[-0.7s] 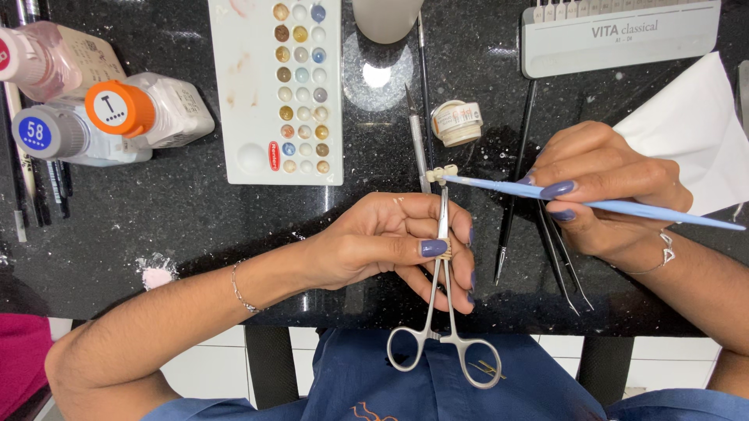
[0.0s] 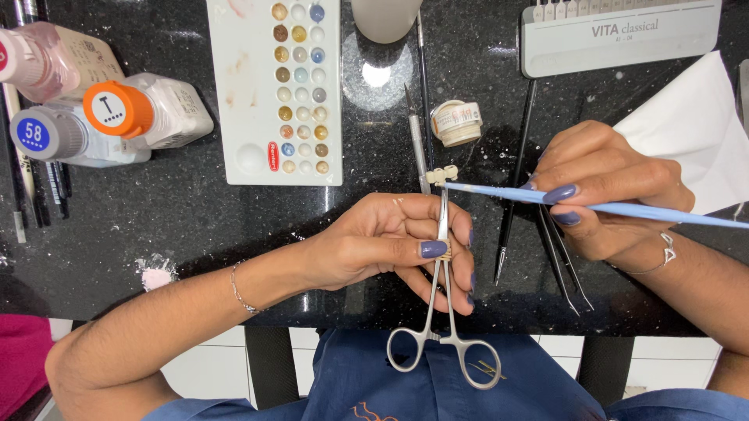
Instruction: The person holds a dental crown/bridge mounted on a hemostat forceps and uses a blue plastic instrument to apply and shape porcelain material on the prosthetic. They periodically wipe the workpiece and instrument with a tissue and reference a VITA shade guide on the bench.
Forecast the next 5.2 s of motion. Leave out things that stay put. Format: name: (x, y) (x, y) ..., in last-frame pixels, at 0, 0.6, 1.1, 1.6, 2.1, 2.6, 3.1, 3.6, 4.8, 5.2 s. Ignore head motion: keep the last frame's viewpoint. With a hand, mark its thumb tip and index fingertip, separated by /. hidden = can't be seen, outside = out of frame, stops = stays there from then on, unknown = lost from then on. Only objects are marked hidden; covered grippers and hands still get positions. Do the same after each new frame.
blue plastic dental instrument: (599, 206) (593, 204) (592, 208) (610, 191) (622, 217) (619, 217) (619, 212) (618, 209) (607, 210) (603, 207)
right hand: (561, 212)/(571, 187) (554, 212)/(568, 187) (555, 213)/(571, 190) (590, 200)/(617, 186) (616, 239)/(617, 203) (609, 236)/(608, 200) (620, 235)/(614, 201) (617, 231)/(611, 196) (602, 229)/(581, 195) (598, 226)/(583, 191)

